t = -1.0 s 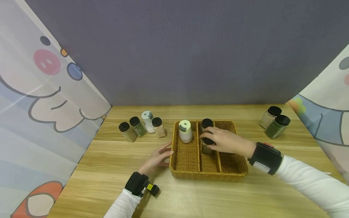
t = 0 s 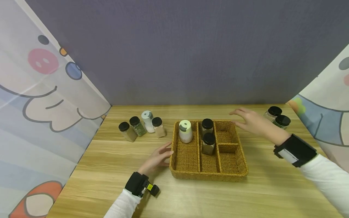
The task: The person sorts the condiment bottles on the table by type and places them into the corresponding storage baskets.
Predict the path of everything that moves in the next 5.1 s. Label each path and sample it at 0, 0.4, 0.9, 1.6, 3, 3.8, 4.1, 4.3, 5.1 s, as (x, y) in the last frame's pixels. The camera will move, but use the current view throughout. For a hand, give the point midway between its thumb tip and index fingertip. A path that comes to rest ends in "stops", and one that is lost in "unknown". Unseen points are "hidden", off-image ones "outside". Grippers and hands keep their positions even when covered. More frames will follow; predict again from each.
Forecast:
black-lidded jar of green herbs: (281, 123) (281, 123) (281, 123) (276, 128) (273, 128) (264, 126) (259, 124) (256, 122) (242, 116)
right hand: (234, 119) (255, 115) (273, 115) (282, 119) (281, 121) (271, 119) (266, 117) (264, 115) (248, 110)

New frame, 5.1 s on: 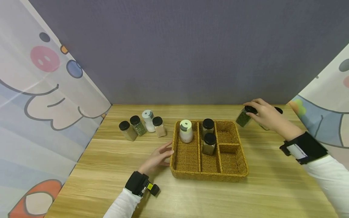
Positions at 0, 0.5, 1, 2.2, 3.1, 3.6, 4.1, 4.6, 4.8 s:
black-lidded jar of green herbs: (245, 116) (239, 115) (232, 118) (227, 125) (225, 130) stops
right hand: (249, 110) (242, 109) (233, 112) (227, 119) (224, 125) (223, 125) stops

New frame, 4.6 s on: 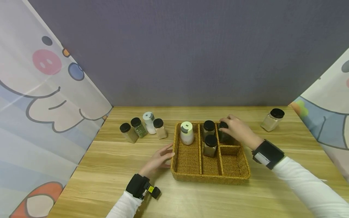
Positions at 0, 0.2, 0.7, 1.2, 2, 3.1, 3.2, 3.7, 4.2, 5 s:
right hand: (222, 127) (222, 127) (221, 125) (229, 118) (254, 112) (276, 111) (277, 111) (277, 112) (276, 114) (273, 111)

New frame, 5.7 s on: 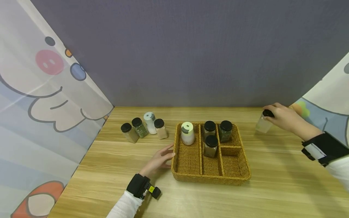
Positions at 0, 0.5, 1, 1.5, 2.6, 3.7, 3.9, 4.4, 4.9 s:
wide black-lidded jar of pale powder: (265, 122) (263, 124) (260, 127) (254, 132) (241, 145) (235, 152) (235, 153) (233, 155) (232, 155)
right hand: (269, 115) (266, 118) (260, 120) (256, 127) (244, 140) (236, 150) (234, 151) (233, 153) (230, 154)

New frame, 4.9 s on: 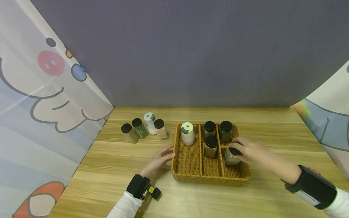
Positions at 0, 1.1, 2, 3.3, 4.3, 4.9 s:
right hand: (230, 154) (230, 156) (229, 157) (247, 138) (249, 145) (247, 148)

